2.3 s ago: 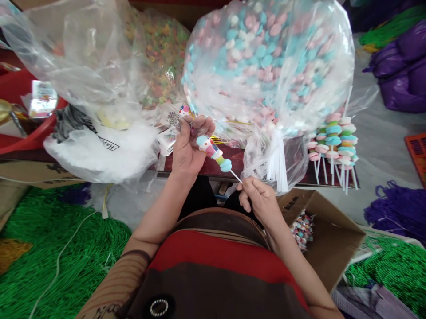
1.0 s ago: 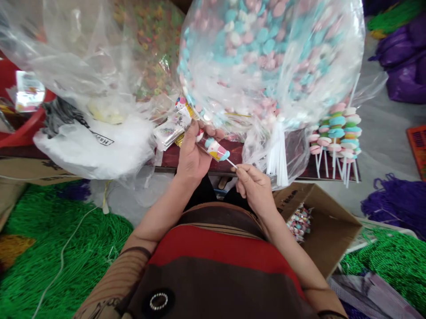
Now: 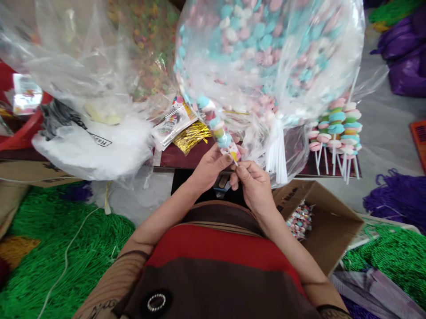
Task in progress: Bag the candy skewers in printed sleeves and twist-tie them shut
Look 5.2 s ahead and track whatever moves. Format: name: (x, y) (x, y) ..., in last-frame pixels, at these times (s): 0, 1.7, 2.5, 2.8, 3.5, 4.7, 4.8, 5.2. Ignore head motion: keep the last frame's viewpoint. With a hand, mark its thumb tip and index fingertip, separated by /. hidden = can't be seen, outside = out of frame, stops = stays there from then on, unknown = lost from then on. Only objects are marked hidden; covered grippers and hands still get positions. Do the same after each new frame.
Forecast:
pastel candy skewer: (215, 125) (272, 171) (234, 141) (168, 115) (168, 120) (172, 121) stops
clear printed candy sleeve: (215, 125) (275, 169) (238, 138) (168, 112) (168, 118) (171, 119) stops
left hand: (233, 152)/(236, 147) (262, 193)/(248, 206) (225, 153)/(217, 161) (176, 127)/(182, 142) (174, 128)/(180, 141) (178, 128)/(183, 142) stops

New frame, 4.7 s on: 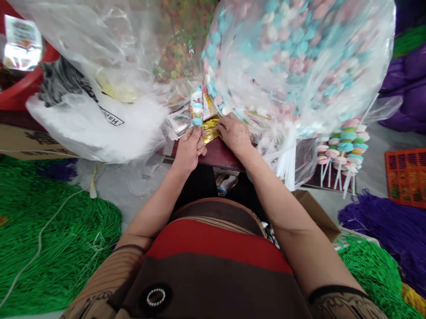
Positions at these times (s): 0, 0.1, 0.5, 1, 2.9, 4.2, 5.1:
pastel candy skewer: (197, 110) (198, 110) (199, 108) (224, 116) (243, 122) (245, 125) (232, 171)
clear printed candy sleeve: (197, 107) (198, 107) (199, 106) (225, 113) (245, 118) (247, 123) (231, 172)
gold twist tie: hidden hidden (226, 123) (225, 133) (234, 142) (236, 144) (245, 141)
left hand: (202, 119)/(203, 134) (201, 119)/(203, 134) (204, 119)/(204, 134) (225, 133)/(218, 142) (237, 131)/(232, 151) (237, 142)/(234, 147) unknown
right hand: (220, 125)/(216, 126) (220, 125)/(217, 127) (228, 118)/(225, 124) (229, 132)/(227, 131) (237, 142)/(234, 143) (237, 142)/(234, 147) (251, 147)/(246, 153)

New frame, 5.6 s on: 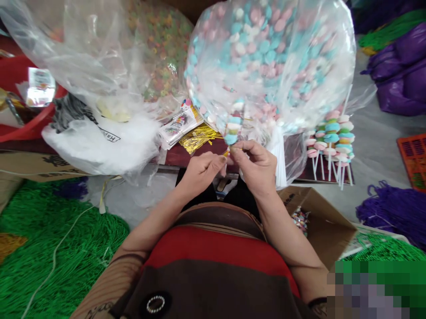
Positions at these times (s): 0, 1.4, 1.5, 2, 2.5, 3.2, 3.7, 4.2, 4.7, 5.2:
thick stack of printed sleeves: (179, 125) (179, 125) (179, 125) (179, 125) (179, 125) (179, 125) (188, 118) (185, 118) (181, 116) (184, 114)
left hand: (224, 156)/(229, 175) (248, 166)/(253, 166) (238, 159)/(242, 157) (186, 121)/(185, 118) (182, 116)/(183, 118) (185, 125)/(181, 117) (186, 122)/(181, 115) (178, 118)/(179, 114) (180, 116)/(181, 113) (188, 122)/(186, 113)
right hand: (231, 148)/(229, 151) (352, 211)/(355, 211) (346, 202)/(347, 201) (300, 193)/(298, 188) unknown

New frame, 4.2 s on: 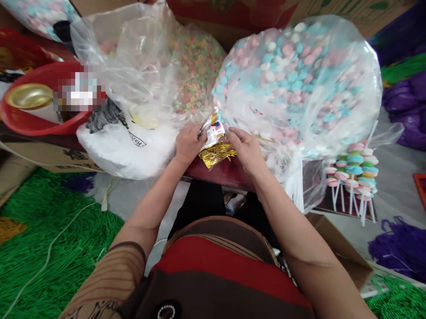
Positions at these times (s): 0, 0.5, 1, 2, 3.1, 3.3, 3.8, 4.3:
thick stack of printed sleeves: (211, 132) (208, 130) (210, 128) (207, 133) (216, 135) (205, 139) stops
thin stack of printed sleeves: hidden hidden hidden (214, 116) (233, 164) (240, 164) (242, 165) hidden
clear printed candy sleeve: hidden hidden hidden hidden hidden hidden (243, 163) (265, 168)
left hand: (202, 129)/(202, 126) (205, 129)/(205, 125) (211, 135)/(209, 126) (218, 143)/(204, 115) (220, 140)/(215, 130) (238, 162)/(236, 154) (235, 155)/(234, 158) (269, 170)/(259, 167)
right hand: (225, 131)/(221, 133) (218, 112)/(216, 126) (216, 106)/(213, 118) (201, 115)/(205, 120) (245, 150)/(247, 155) (244, 156)/(246, 158) (254, 154)/(253, 147) (276, 162)/(275, 170)

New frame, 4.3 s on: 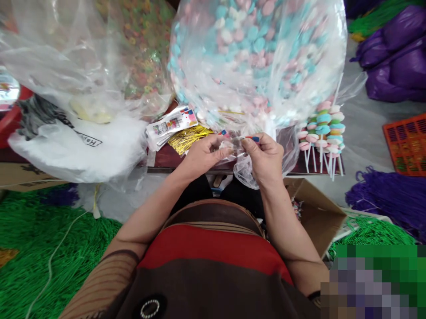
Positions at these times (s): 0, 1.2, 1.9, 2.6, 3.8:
clear printed candy sleeve: (232, 145) (247, 157) (229, 141) (226, 144) (228, 147)
pastel candy skewer: hidden hidden (315, 135) (276, 154) (268, 156)
left hand: (234, 146)/(228, 146) (248, 156)/(241, 161) (228, 145)/(228, 142) (223, 145)/(226, 146) (222, 150)/(228, 149)
right hand: (239, 137)/(243, 146) (276, 147)/(268, 165) (325, 145)/(316, 148) (304, 171)/(297, 172) (304, 176)/(299, 177)

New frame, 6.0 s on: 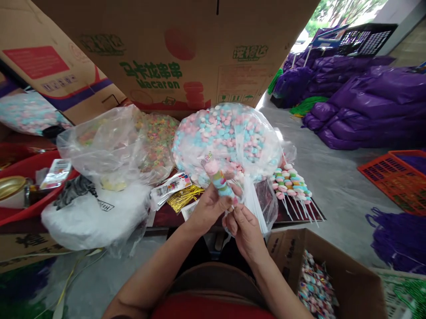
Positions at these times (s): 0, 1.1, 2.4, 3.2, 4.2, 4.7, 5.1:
clear printed candy sleeve: (219, 181) (216, 177) (242, 209) (194, 191) (165, 183) (195, 183) (198, 183)
pastel candy skewer: (219, 181) (216, 176) (240, 213) (194, 193) (166, 185) (195, 185) (197, 186)
gold twist tie: hidden hidden hidden hidden (201, 189) (201, 199) (196, 201)
left hand: (227, 194)/(229, 172) (231, 197)/(221, 208) (248, 236)/(239, 249) (195, 198)/(190, 208) (168, 190)/(174, 200) (198, 199)/(195, 205) (195, 194)/(195, 207)
right hand: (236, 206)/(227, 210) (233, 205)/(228, 206) (237, 217)/(231, 204) (200, 195)/(200, 193) (208, 192)/(207, 195) (204, 202)/(204, 203) (197, 203)/(200, 205)

